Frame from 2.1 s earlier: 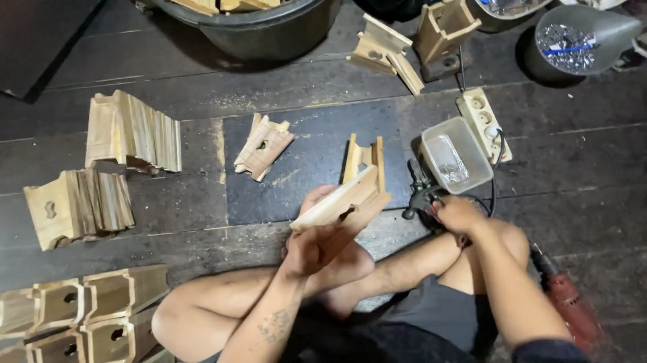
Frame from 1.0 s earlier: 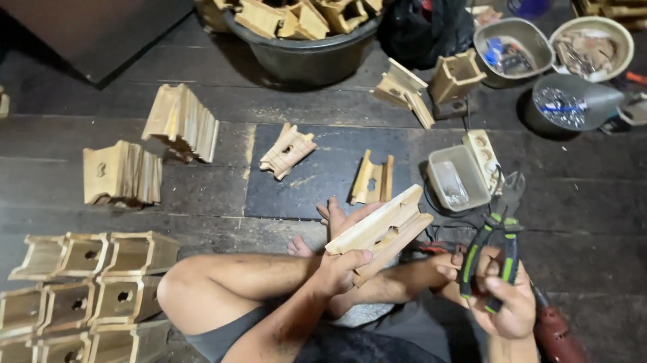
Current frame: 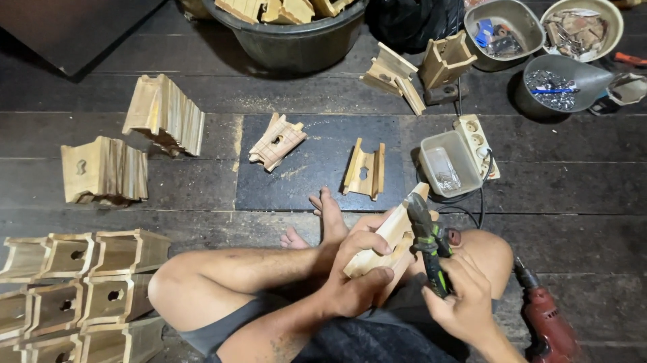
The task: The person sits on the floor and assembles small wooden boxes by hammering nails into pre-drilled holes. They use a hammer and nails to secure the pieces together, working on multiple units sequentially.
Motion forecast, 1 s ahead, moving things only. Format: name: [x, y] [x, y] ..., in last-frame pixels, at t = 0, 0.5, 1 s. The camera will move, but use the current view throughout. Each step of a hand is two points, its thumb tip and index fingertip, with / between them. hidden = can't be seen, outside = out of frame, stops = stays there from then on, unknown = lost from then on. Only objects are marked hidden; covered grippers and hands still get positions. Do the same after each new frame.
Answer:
wooden panel with keyhole cutout: [390, 242] [336, 162] [371, 160]
green and black pliers: [428, 240] [555, 206] [521, 211]
left hand: [386, 269]/[388, 253] [335, 173]/[346, 167] [395, 196]/[390, 174]
right hand: [427, 282]/[433, 272] [530, 228]/[546, 230] [509, 223]/[520, 227]

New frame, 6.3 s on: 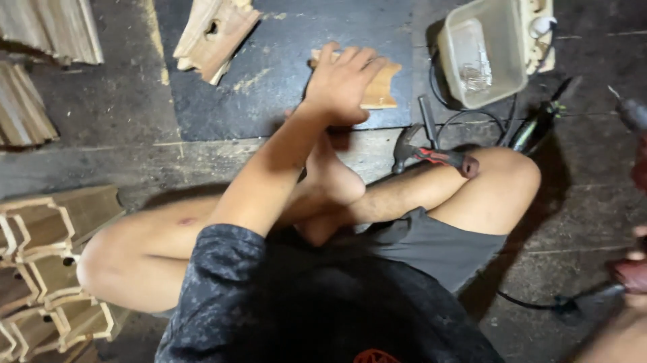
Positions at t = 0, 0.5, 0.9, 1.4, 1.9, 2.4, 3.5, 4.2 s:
claw hammer with red and black handle: [431, 155] [431, 155] [431, 155] [431, 155] [431, 155] [431, 155] [431, 155] [440, 134]
red electric drill: [635, 202] [559, 249] [552, 247] stops
left hand: [363, 114]/[385, 61] [355, 114]/[378, 60] [356, 117]/[378, 61] [379, 109]/[380, 64] [362, 113]/[382, 60] stops
right hand: [604, 259]/[634, 230] [554, 276]/[547, 258] [585, 156]/[591, 153] [468, 75]/[480, 72] [473, 61]/[481, 60] [399, 104]/[397, 101] [384, 104]/[389, 94] [446, 167]/[460, 151]

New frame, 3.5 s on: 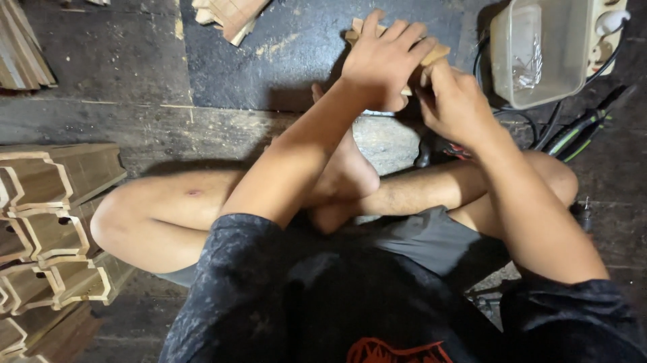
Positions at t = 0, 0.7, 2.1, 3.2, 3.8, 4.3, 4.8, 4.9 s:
claw hammer with red and black handle: [445, 153] [476, 131] [491, 129] [496, 128] [447, 120] [445, 120] [458, 123] [482, 126]
left hand: [400, 93]/[430, 42] [399, 95]/[429, 42] [399, 94]/[431, 41] [398, 92]/[429, 43] [397, 95]/[431, 44] [405, 98]/[432, 45] [399, 87]/[435, 40] [401, 83]/[434, 28]
right hand: [424, 91]/[432, 81] [481, 169]/[498, 153] [467, 148]/[486, 146] [465, 147]/[510, 131] [435, 144]/[452, 119] [433, 147]/[442, 129] [442, 146]/[450, 139] [447, 147]/[477, 142]

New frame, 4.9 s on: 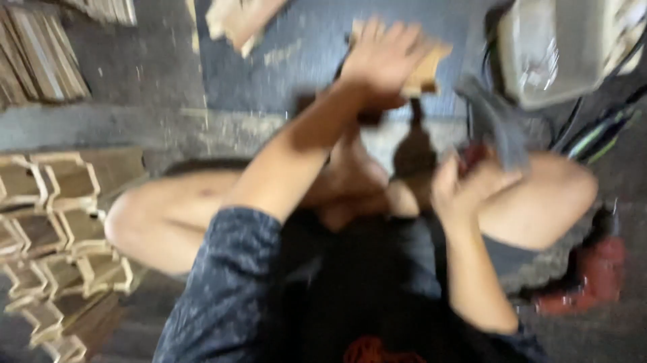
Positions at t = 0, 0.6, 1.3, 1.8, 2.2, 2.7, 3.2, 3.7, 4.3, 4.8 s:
wooden panel with keyhole cutout: [419, 65] [411, 75] [415, 76] [411, 81] [386, 77] [397, 45] [403, 59] [417, 72] stops
three-sided wooden box body: hidden hidden hidden [412, 101] [393, 100] [396, 58] [407, 81] [418, 97] stops
claw hammer with red and black handle: [487, 136] [450, 126] [486, 145] [462, 155] [459, 147] [461, 167] stops
left hand: [405, 96]/[435, 43] [402, 109]/[430, 58] [410, 101]/[421, 64] [401, 116]/[427, 57] [391, 89]/[422, 71] [404, 99]/[396, 34] [364, 102]/[382, 33] [373, 108]/[397, 37] [364, 107]/[390, 50] [365, 98]/[393, 51]
right hand: [453, 157]/[483, 152] [444, 161]/[455, 140] [454, 161]/[478, 148] [446, 174]/[477, 138] [454, 159]/[463, 143] [518, 95]/[532, 84] [515, 76]/[525, 85] [474, 99]/[478, 83] [463, 102]/[466, 92] [459, 106]/[465, 100]

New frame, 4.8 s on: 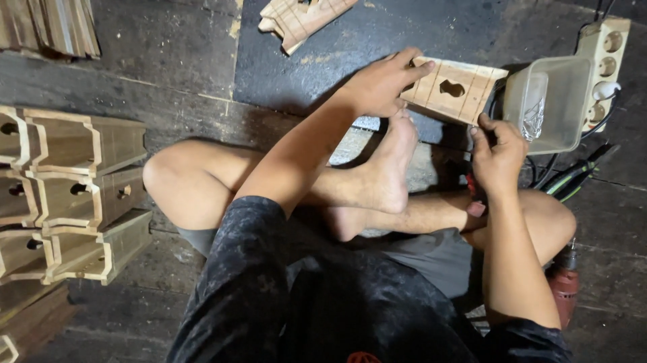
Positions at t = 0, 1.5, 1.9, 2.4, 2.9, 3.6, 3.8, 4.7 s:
wooden panel with keyhole cutout: [452, 90] [458, 79] [460, 76] [460, 78] [460, 80] [460, 75] [464, 78] [464, 81]
three-sided wooden box body: [443, 112] [430, 108] [429, 107] [426, 107] [427, 110] [431, 109] [431, 110] hidden
left hand: [396, 104]/[433, 66] [406, 91]/[433, 62] [414, 86]/[432, 63] [397, 94]/[437, 65] [409, 91]/[439, 68] [395, 98]/[438, 69] [400, 102]/[440, 71] [402, 98]/[442, 73]
right hand: [476, 128]/[481, 123] [436, 96]/[433, 97] [438, 97]/[436, 99] [438, 98]/[434, 99] [438, 100]/[433, 101] [446, 100]/[449, 82] [438, 102]/[439, 89] [444, 109]/[434, 104]

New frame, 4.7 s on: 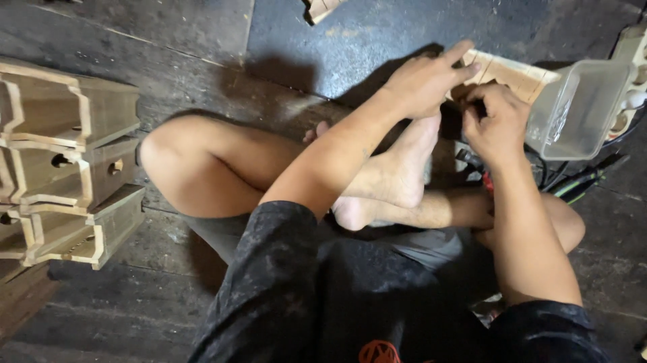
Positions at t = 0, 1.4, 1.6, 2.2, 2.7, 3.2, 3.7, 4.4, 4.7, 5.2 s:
wooden panel with keyhole cutout: [500, 79] [486, 97] [488, 95] [487, 90] [500, 83] [502, 79] [505, 80] [499, 82] [500, 84] [503, 77]
claw hammer with red and black handle: [485, 179] [553, 123] [552, 123] [540, 130] [505, 125] [500, 126] [501, 132] [514, 137] [494, 126] [499, 122]
left hand: [430, 90]/[478, 67] [439, 98]/[437, 88] [440, 96]/[445, 82] [441, 95]/[464, 77] [433, 91]/[473, 72] [441, 85]/[475, 66] [443, 90]/[479, 68] [431, 86]/[472, 65] [444, 93]/[476, 68] [438, 91]/[473, 65]
right hand: [476, 107]/[468, 101] [518, 123]/[539, 125] [516, 123]/[540, 123] [506, 152]/[570, 134] [486, 153]/[514, 113] [481, 155]/[505, 123] [483, 158]/[506, 125] [485, 162]/[507, 151] [478, 155]/[499, 122] [479, 157]/[504, 126]

